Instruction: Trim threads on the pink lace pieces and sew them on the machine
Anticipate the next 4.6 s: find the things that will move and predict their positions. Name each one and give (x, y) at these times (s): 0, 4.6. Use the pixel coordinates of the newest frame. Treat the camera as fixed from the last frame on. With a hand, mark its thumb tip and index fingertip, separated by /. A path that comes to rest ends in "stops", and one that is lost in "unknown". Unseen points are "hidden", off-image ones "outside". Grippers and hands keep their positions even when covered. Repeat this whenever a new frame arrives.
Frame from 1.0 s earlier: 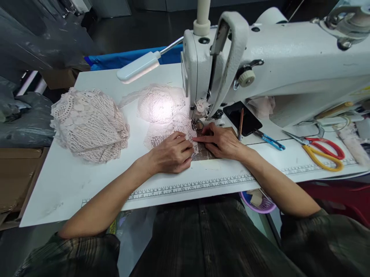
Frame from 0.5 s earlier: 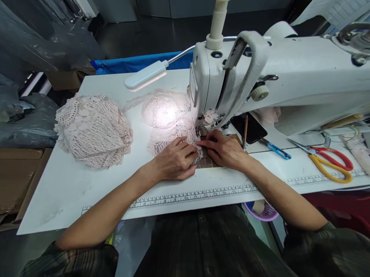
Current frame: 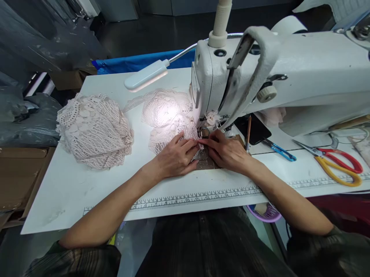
pink lace piece: (175, 138) (174, 131)
left hand: (199, 161)/(200, 149) (173, 107)/(174, 110)

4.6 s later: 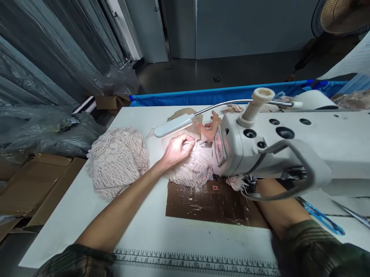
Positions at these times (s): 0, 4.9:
blue thread snips: (320, 216) (327, 225)

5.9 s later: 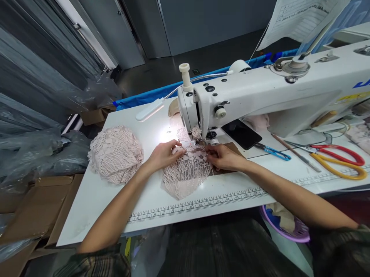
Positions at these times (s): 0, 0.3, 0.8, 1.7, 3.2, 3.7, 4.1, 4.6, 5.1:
pink lace piece: (186, 172) (202, 171) (211, 168) (213, 159) (215, 160) (215, 161) (215, 163) (214, 167) (193, 179)
left hand: (186, 152)/(182, 149) (185, 167)/(187, 161) (196, 162)/(188, 159) (188, 157)/(179, 158) unknown
right hand: (207, 160)/(204, 158) (225, 155)/(225, 158) (221, 146)/(225, 149) (227, 138)/(222, 137) (219, 148)/(216, 149) (219, 149)/(217, 149) (216, 151)/(218, 152) (216, 154)/(214, 157) (173, 161)/(177, 167)

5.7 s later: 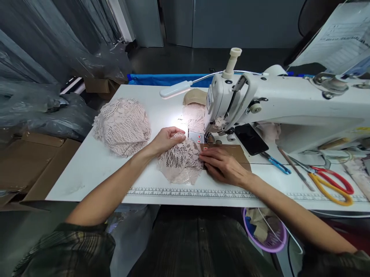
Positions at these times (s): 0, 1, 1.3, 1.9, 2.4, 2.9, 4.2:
pink lace piece: (181, 160) (183, 149) (181, 149) (183, 150) (184, 149) (185, 151) (183, 155)
left hand: (187, 140)/(185, 137) (187, 170)/(187, 170) (191, 169)/(198, 164) (192, 166)/(201, 164) (189, 156)/(198, 153) (196, 167)/(196, 165) (196, 171)/(200, 167)
right hand: (207, 168)/(197, 160) (213, 149)/(204, 146) (206, 151)/(199, 146) (211, 154)/(200, 150) (208, 171)/(194, 167) (212, 156)/(201, 151) (214, 154)/(202, 149)

